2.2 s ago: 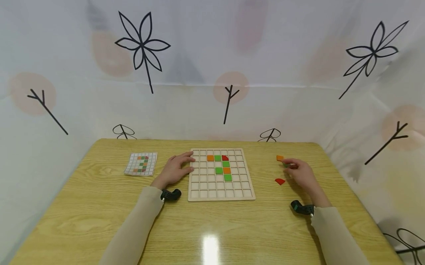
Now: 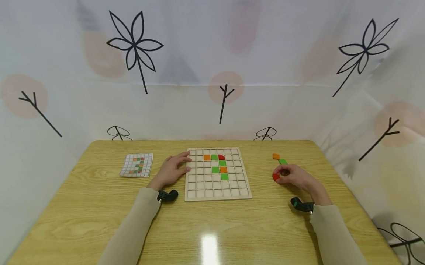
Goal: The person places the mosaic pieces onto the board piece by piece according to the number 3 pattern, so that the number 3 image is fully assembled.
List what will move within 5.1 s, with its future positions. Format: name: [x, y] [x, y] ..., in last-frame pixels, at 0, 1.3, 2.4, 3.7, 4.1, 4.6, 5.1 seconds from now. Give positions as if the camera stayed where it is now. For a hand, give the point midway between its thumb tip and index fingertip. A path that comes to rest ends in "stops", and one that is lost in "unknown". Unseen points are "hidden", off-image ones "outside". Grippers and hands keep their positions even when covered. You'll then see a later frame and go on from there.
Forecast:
red quarter-circle mosaic piece: [276, 177] [278, 172] [259, 174] [228, 183] stops
right hand: [282, 178] [284, 173] [264, 174] [235, 184] stops

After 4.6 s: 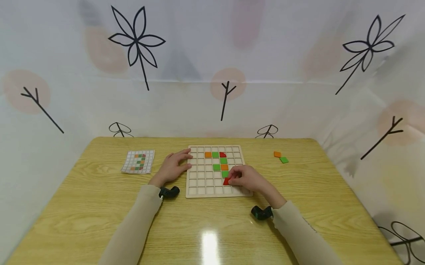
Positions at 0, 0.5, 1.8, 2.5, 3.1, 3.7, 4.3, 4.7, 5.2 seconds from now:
right hand: [235, 182] [234, 181] [233, 182] [233, 181] [240, 175] [277, 163] [296, 159] [290, 161] [290, 164]

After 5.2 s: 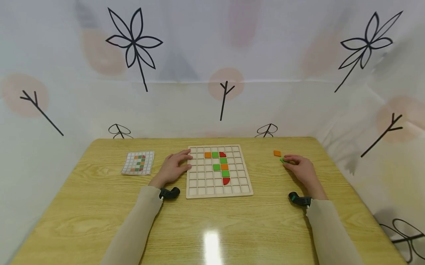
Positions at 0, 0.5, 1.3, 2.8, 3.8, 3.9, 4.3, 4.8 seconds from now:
green square mosaic piece: [283, 160] [283, 161] [286, 164] [230, 176] [220, 181] stops
right hand: [290, 162] [291, 162] [292, 163] [235, 178] [224, 184] stops

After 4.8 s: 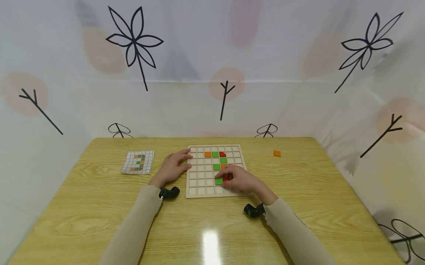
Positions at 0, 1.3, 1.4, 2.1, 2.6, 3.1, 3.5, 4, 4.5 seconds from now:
right hand: [224, 183] [228, 175] [229, 174] [265, 154] [287, 151] [285, 154] [285, 156] [284, 156] [282, 158]

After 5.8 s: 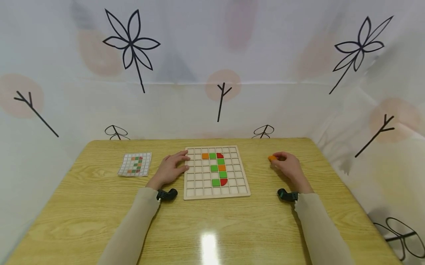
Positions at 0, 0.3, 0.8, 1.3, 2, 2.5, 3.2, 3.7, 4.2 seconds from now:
orange square mosaic piece: [272, 158] [273, 156] [259, 159] [237, 170] [211, 179] [209, 182] stops
right hand: [280, 159] [280, 158] [265, 161] [243, 171] [218, 181] [215, 183] stops

